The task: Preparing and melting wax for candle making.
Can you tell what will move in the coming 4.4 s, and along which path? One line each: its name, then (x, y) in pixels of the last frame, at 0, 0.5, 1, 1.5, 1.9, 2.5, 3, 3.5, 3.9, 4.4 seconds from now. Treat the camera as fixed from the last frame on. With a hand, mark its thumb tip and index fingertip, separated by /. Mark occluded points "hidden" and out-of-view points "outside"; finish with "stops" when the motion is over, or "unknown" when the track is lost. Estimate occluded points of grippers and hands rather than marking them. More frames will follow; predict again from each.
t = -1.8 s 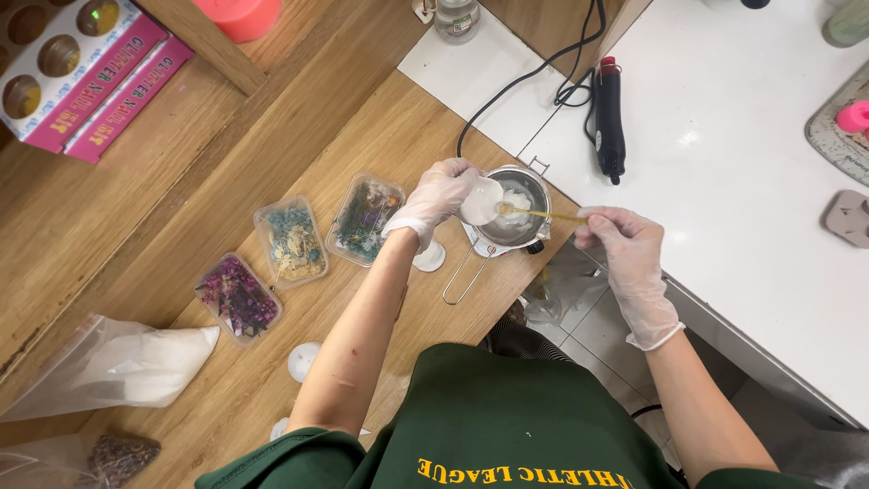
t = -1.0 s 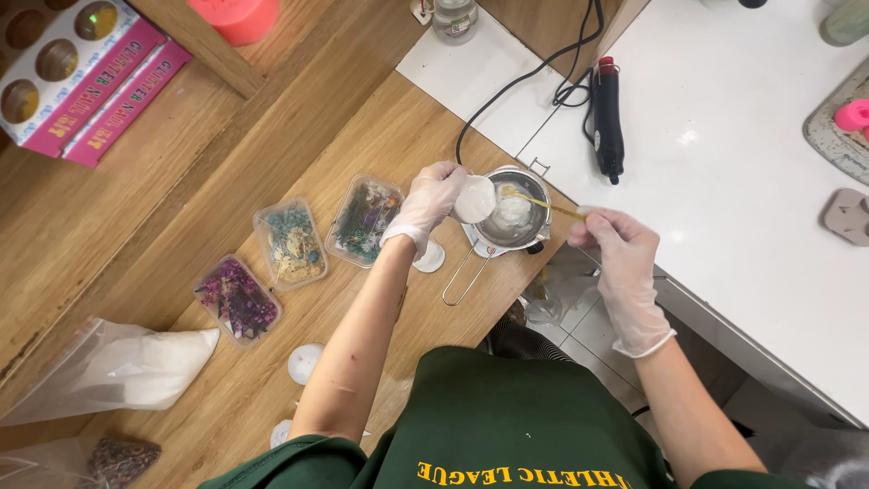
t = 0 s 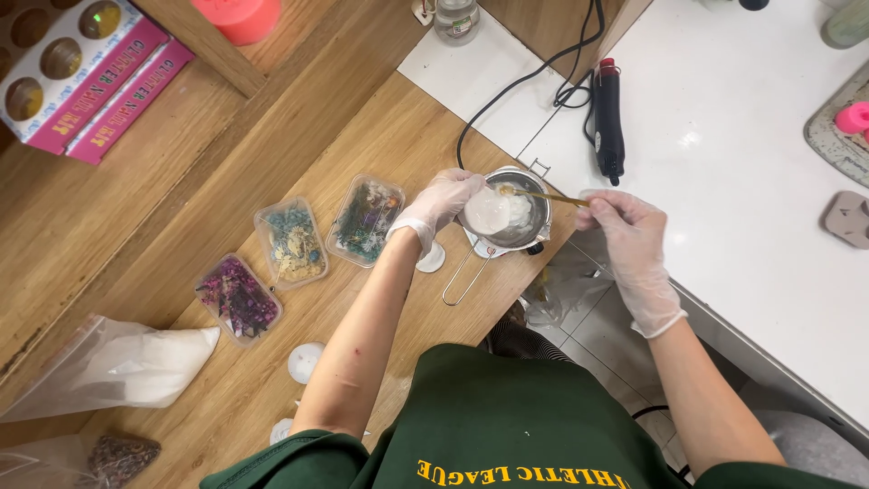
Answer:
gold long-handled spoon: (549, 197) (564, 195) (522, 233) (557, 211) (558, 202) (552, 219) (533, 237) (561, 220) (551, 208) (546, 207)
white cup-shaped silicone mold: (486, 209) (484, 207) (487, 205) (486, 197) (497, 192) (490, 184) (478, 187) (479, 188) (514, 196) (511, 193)
left hand: (484, 180)/(489, 192) (479, 179)/(484, 189) (499, 196)/(499, 182) (468, 180)/(476, 175) (477, 181)/(484, 170) (473, 182)/(476, 167) (463, 187)/(464, 172) (461, 187)/(464, 172) (490, 197)/(499, 184) (488, 192)/(501, 179)
right hand: (594, 201)/(586, 195) (611, 202)/(603, 198) (544, 239)/(543, 231) (605, 219)/(597, 213) (603, 210)/(594, 208) (599, 226)/(591, 222) (553, 240)/(547, 241) (595, 232)/(585, 228) (589, 216)/(580, 213) (580, 216)/(570, 212)

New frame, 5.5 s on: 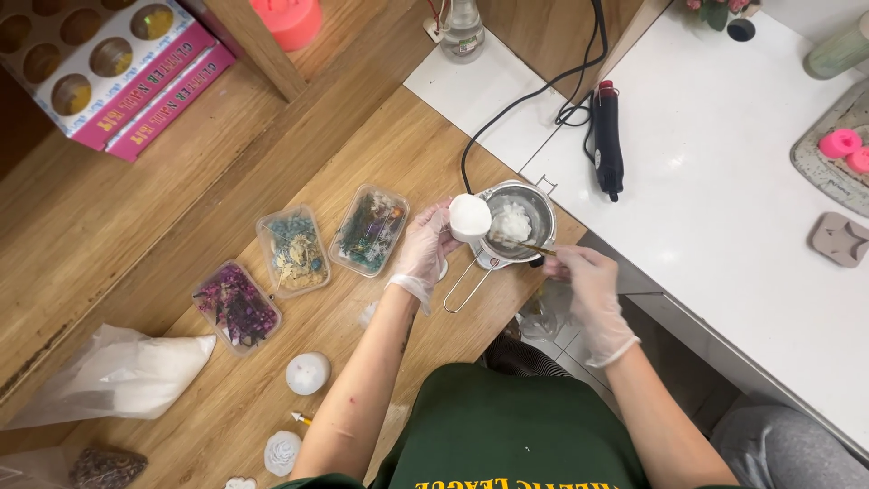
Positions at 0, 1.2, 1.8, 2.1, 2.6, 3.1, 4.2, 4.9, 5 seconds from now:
gold long-handled spoon: (525, 246) (552, 228) (553, 238) (544, 235) (547, 238) (534, 248) (531, 246) (560, 231) (562, 229)
white cup-shaped silicone mold: (468, 217) (513, 231) (507, 231) (509, 231) (506, 223) (461, 217) (460, 222) (518, 236) (518, 237)
left hand: (443, 208)/(452, 201) (494, 206)/(508, 208) (491, 206)/(503, 207) (495, 210)/(505, 207) (486, 205)/(494, 200) (436, 206)/(445, 202) (436, 215)/(445, 210) (496, 207)/(516, 211) (497, 208)/(515, 215)
right hand: (562, 249)/(556, 251) (601, 236)/(592, 232) (605, 239)/(599, 236) (595, 236)/(587, 236) (595, 239)/(587, 237) (557, 258)/(552, 246) (559, 251)/(552, 251) (604, 241)/(594, 237) (604, 243)/(598, 235)

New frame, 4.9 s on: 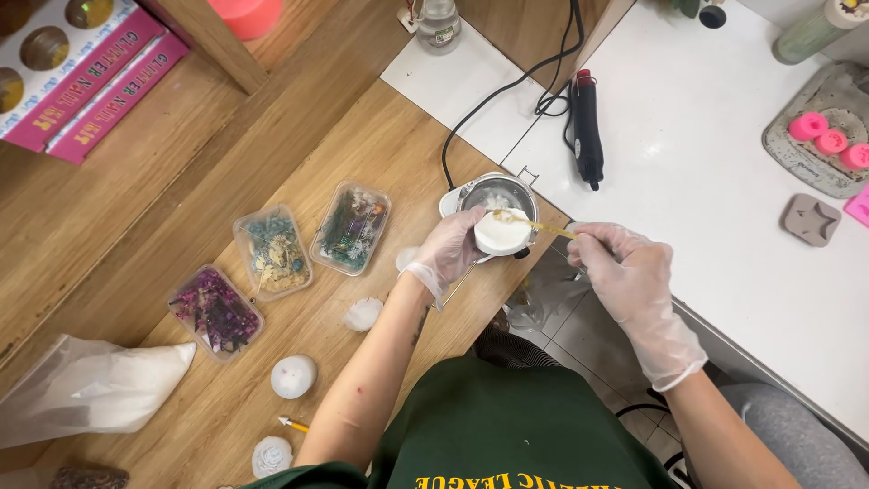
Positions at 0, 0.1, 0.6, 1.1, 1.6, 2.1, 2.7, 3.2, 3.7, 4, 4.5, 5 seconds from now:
gold long-handled spoon: (543, 227) (544, 225) (534, 231) (548, 218) (505, 242) (530, 233) (532, 234) (539, 233) (510, 246) (522, 241) (532, 216) (537, 214)
white cup-shaped silicone mold: (502, 232) (502, 234) (491, 242) (471, 235) (431, 235) (477, 239) (483, 235) (481, 231) (458, 221) (455, 220) (482, 218) (481, 213)
left hand: (479, 204)/(499, 207) (481, 205)/(498, 211) (482, 198)/(494, 222) (465, 191)/(481, 215) (417, 193)/(429, 214) (481, 193)/(494, 214) (493, 181)/(491, 218) (493, 176)/(483, 214) (462, 179)/(465, 206) (455, 181)/(458, 206) (488, 176)/(479, 203) (483, 175)/(484, 185)
right hand: (586, 236)/(576, 232) (586, 238)/(580, 230) (579, 240)/(570, 233) (587, 228)/(578, 223) (534, 244)/(528, 246) (575, 240)/(566, 235) (571, 247)/(561, 240) (580, 244)/(573, 237) (531, 251)/(530, 245) (553, 249)/(547, 247) (573, 228)/(566, 223) (578, 226)/(571, 219)

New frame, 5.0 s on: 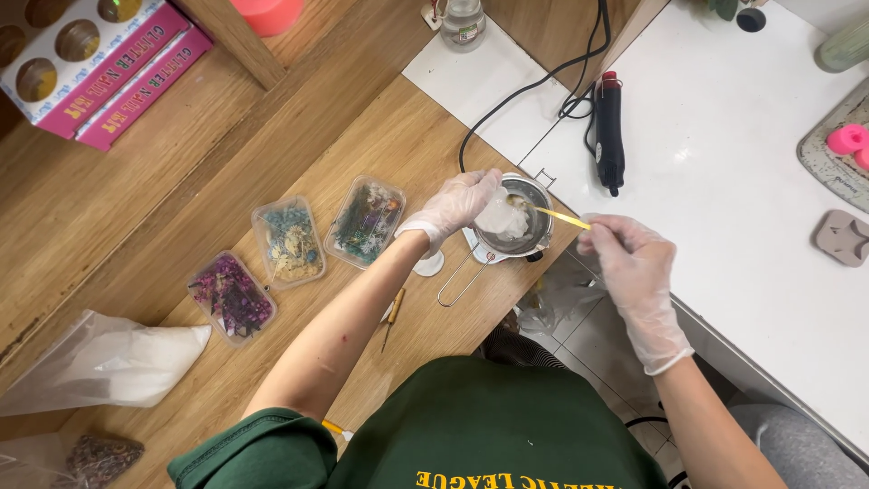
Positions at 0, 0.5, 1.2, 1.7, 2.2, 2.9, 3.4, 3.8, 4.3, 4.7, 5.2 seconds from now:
gold long-handled spoon: (553, 213) (563, 210) (550, 206) (537, 197) (540, 201) (515, 240) (527, 238) (533, 227) (546, 225) (556, 227) (522, 244)
white cup-shaped silicone mold: (496, 211) (490, 208) (506, 198) (506, 190) (504, 187) (469, 189) (462, 189) (484, 187) (495, 179) (489, 180) (478, 186)
left hand: (499, 172)/(500, 182) (492, 172)/(497, 189) (484, 177)/(498, 172) (481, 182)/(493, 170) (481, 181)/(489, 168) (448, 192)/(457, 172) (434, 184)/(454, 174) (459, 181)/(467, 172) (472, 179)/(481, 163) (467, 180)/(473, 165) (460, 185)/(464, 169)
right hand: (595, 227)/(588, 220) (604, 226)/(597, 220) (590, 226)/(583, 217) (588, 221)/(582, 211) (592, 212)/(585, 211) (541, 251)/(539, 244) (566, 247)/(560, 243) (583, 242)/(576, 235) (591, 246)/(581, 240) (598, 247)/(590, 239) (549, 247)/(541, 246)

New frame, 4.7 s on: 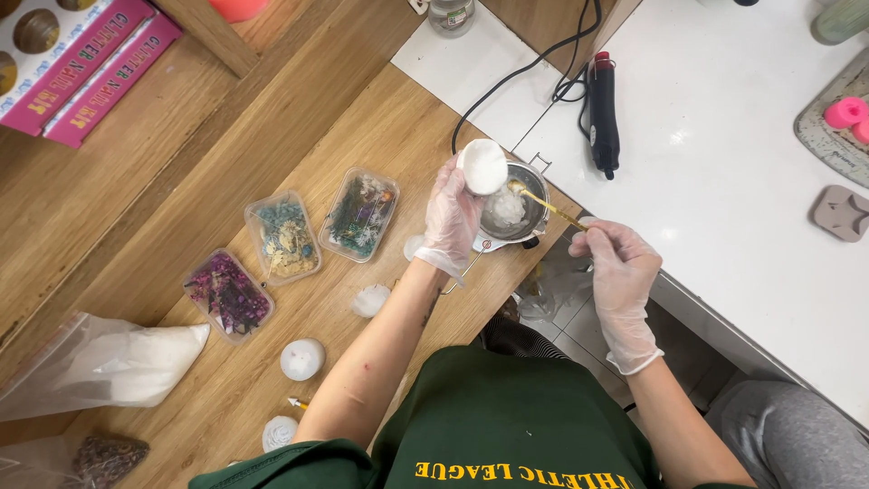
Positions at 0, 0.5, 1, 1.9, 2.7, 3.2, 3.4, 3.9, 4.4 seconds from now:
gold long-handled spoon: (550, 208) (517, 228) (540, 197) (551, 179) (427, 296) (341, 377) stops
white cup-shaped silicone mold: (482, 167) (471, 174) (477, 179) (481, 188) (345, 237) (279, 313) (275, 308) (304, 300) (304, 321)
white round mold lid: (415, 249) (415, 249) (415, 249) (415, 249) (415, 249) (432, 245) (416, 240) (354, 238) (305, 292)
left hand: (460, 167)/(466, 153) (453, 173)/(456, 156) (449, 171)/(464, 165) (459, 168)/(474, 162) (315, 237)/(329, 220) (247, 338)/(256, 319) (217, 332)/(257, 292) (261, 312)/(285, 278) (257, 326)/(284, 281)
right hand: (593, 231)/(585, 224) (544, 233)/(536, 232) (588, 209)/(581, 204) (603, 191)/(597, 188) (474, 210)/(481, 187) (435, 256)/(436, 232) (408, 257)/(422, 236) (349, 259)/(353, 228) (318, 326)/(302, 297)

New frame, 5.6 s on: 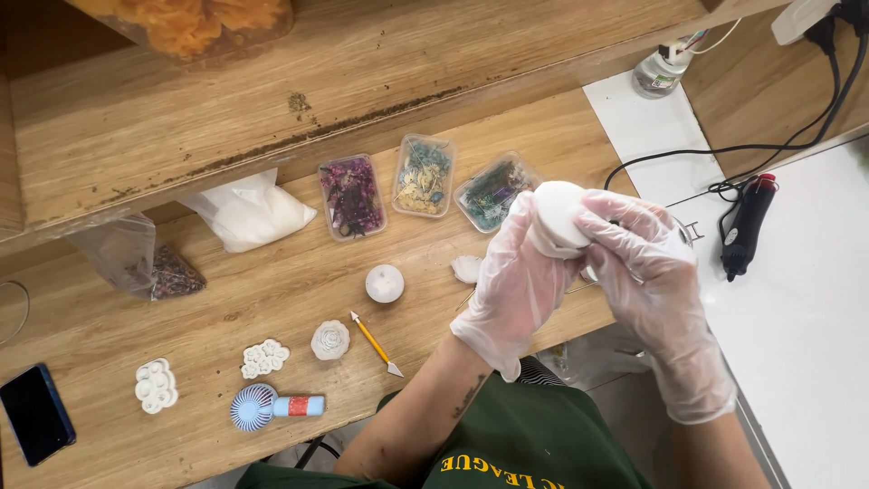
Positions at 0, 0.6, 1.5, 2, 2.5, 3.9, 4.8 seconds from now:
white cup-shaped silicone mold: (551, 239) (565, 238) (559, 294) (583, 279) (604, 270) (608, 268) (607, 239)
white round mold lid: (562, 213) (579, 208) (566, 272) (587, 261) (607, 253) (616, 256) (617, 229)
left hand: (519, 196)/(574, 189) (559, 194)/(581, 179) (562, 266)/(556, 250) (583, 256)/(576, 240) (601, 250)/(590, 239) (621, 265)/(612, 240) (613, 223)/(613, 216)
right hand: (589, 250)/(580, 217) (642, 221)/(651, 180) (570, 281)/(566, 253) (597, 267)/(582, 242) (627, 248)/(598, 233) (643, 217)/(597, 230) (644, 225)/(624, 201)

